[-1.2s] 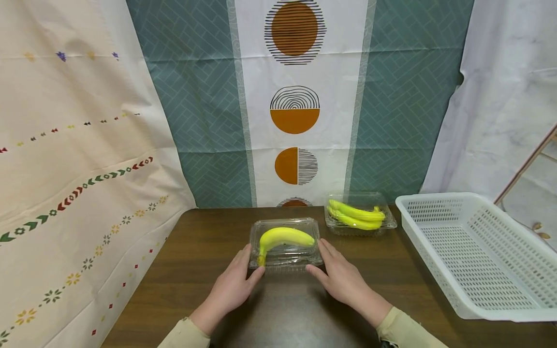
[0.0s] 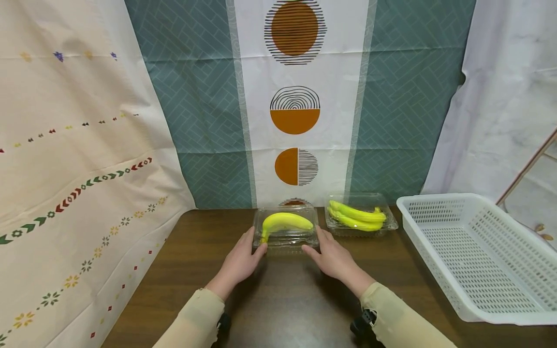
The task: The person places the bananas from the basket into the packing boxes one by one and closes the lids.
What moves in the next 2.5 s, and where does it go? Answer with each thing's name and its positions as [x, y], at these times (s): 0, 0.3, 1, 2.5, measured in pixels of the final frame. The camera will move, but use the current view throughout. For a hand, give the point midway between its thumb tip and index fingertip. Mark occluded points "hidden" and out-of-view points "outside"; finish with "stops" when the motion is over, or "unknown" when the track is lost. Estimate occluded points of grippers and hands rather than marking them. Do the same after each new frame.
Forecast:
clear plastic box with one banana: [286, 229] [286, 224] [285, 219] [285, 214]
left hand: [257, 236] [256, 232] [256, 226] [258, 218]
right hand: [308, 236] [307, 232] [306, 224] [307, 217]

